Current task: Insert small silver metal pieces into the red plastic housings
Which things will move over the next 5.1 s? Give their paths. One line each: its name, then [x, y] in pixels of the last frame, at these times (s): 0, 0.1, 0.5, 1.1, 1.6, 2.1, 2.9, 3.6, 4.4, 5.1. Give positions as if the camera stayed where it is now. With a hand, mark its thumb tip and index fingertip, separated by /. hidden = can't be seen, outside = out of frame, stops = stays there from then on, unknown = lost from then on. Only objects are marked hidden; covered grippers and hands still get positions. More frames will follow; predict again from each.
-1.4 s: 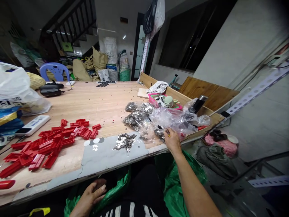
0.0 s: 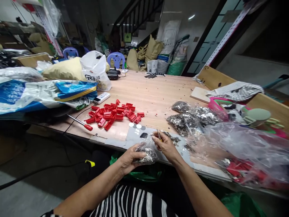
clear plastic bag of silver metal pieces: [147, 154] [144, 153] [142, 150] [142, 149] [141, 150] [143, 150] [142, 145] [142, 140] [137, 139] [145, 150]
small thin screwdriver: [159, 135] [157, 133] [156, 130] hidden hidden hidden [159, 122] [160, 123] [156, 123] [153, 122]
left hand: [147, 155]/[149, 144] [145, 153]/[147, 142] [142, 146]/[141, 137] [141, 146]/[141, 137] [139, 141]/[143, 139] [136, 139]/[142, 137] [137, 134]/[141, 136] [134, 130]/[132, 130] [131, 129]/[129, 126] [142, 145]/[150, 139]
right hand: [153, 136]/[153, 136] [151, 135]/[151, 133] [150, 130]/[150, 130] [146, 132]/[143, 127] [146, 130]/[148, 132] [144, 127]/[146, 129] [149, 123]/[152, 125] [150, 126]/[151, 128] [146, 133]/[145, 128] [145, 124]/[144, 125]

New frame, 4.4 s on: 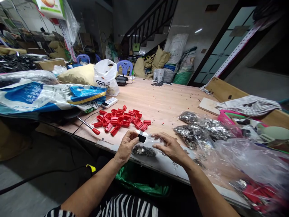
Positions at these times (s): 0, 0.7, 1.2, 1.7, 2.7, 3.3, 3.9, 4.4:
clear plastic bag of silver metal pieces: [144, 149] [151, 160] [153, 160] [153, 161] [156, 163] [156, 163] [156, 165] [163, 155]
small thin screwdriver: [165, 133] [161, 132] [155, 137] [157, 137] [160, 138] [158, 139] [160, 138] [177, 136]
left hand: [139, 137]/[137, 134] [150, 156]/[158, 150] [153, 156]/[154, 154] [152, 155]/[154, 154] [154, 157]/[157, 153] [154, 158]/[157, 157] [155, 160]/[158, 159] [164, 162]/[165, 149]
right hand: [154, 143]/[152, 138] [153, 133]/[152, 134] [151, 140]/[150, 141] [152, 141]/[151, 141] [155, 140]/[155, 143] [154, 141]/[155, 144] [155, 140]/[155, 143] [166, 137]/[166, 140]

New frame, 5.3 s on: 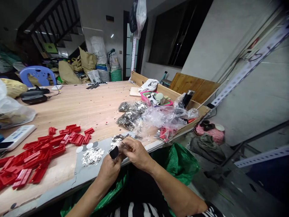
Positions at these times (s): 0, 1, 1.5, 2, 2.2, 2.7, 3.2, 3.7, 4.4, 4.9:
clear plastic bag of silver metal pieces: [120, 151] [156, 124] [151, 127] stops
small thin screwdriver: hidden [167, 117] hidden hidden hidden hidden hidden [120, 153] [130, 148] [125, 154]
red plastic housing: [87, 139] [87, 139] [87, 139] [87, 139] [87, 139] [86, 137] [79, 159] [87, 182] [92, 177] [94, 174]
left hand: [123, 153]/[126, 152] [81, 173]/[77, 161] [89, 170]/[81, 155] [101, 174]/[92, 154] [102, 185]/[97, 161] [103, 176]/[96, 157] [72, 166]/[78, 157] [87, 177]/[89, 173] [89, 176]/[92, 166] [88, 172]/[95, 162]
right hand: [120, 149]/[120, 151] [162, 119]/[161, 120] unknown

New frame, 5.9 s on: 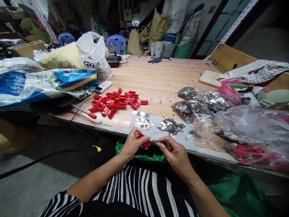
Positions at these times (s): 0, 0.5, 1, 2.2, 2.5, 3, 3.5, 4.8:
small thin screwdriver: [168, 145] [165, 145] [166, 142] [163, 137] [160, 135] [162, 135] [162, 139] hidden
red plastic housing: [144, 140] [146, 140] [146, 143] [147, 144] [148, 144] [150, 143] [150, 143] [136, 132]
left hand: [150, 136]/[141, 135] [152, 138]/[149, 136] [145, 132]/[149, 137] [146, 133]/[150, 139] [147, 133]/[149, 139] [151, 132]/[152, 138] [152, 147]/[154, 139] [139, 136]/[137, 128]
right hand: [158, 143]/[157, 144] [156, 143]/[155, 144] [158, 139]/[155, 139] [155, 137]/[151, 138] [153, 138]/[155, 139] [153, 139]/[158, 139] [153, 140]/[153, 138] [147, 127]/[146, 128]

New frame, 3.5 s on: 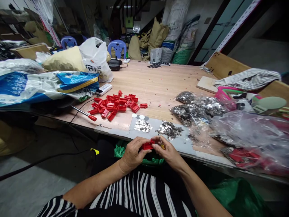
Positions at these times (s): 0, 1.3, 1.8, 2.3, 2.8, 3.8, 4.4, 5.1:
small thin screwdriver: [161, 142] hidden [155, 131] [151, 135] [154, 137] [145, 139] [146, 137] [146, 136]
red plastic housing: [149, 145] [136, 135] [138, 136] [138, 136] [140, 136] [138, 134] stops
small silver metal piece: hidden [144, 129] [145, 133] [143, 139] [145, 139] hidden hidden hidden
left hand: [151, 150]/[153, 142] [138, 138]/[136, 131] [139, 137]/[138, 130] [138, 133]/[139, 125] [140, 135]/[141, 127] [141, 139]/[143, 129] [141, 139]/[142, 132] [141, 138]/[140, 130]
right hand: [152, 143]/[152, 141] [146, 130]/[145, 131] [146, 133]/[146, 135] [143, 138]/[143, 140] [145, 142]/[145, 137] [148, 140]/[144, 140] [147, 139]/[144, 138] [148, 137]/[145, 137]

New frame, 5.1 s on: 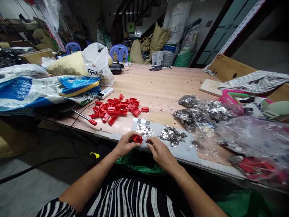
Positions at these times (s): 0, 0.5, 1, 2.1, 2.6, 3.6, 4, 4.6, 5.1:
red plastic housing: [137, 139] [139, 142] [135, 138] [140, 140] [138, 139] [145, 155] hidden hidden hidden
left hand: [141, 144]/[141, 136] [137, 136]/[140, 138] [140, 140]/[137, 133] [141, 145]/[144, 138] [140, 139]/[138, 136] [144, 150]/[142, 154] [144, 166]/[146, 158] [115, 121]/[114, 115] [113, 122]/[114, 120]
right hand: [149, 144]/[146, 143] [147, 147]/[142, 137] [150, 147]/[147, 145] [147, 144]/[145, 146] [152, 143]/[148, 141] [157, 145]/[152, 147] [160, 137]/[160, 136] [163, 138]/[162, 137] [159, 135]/[158, 136]

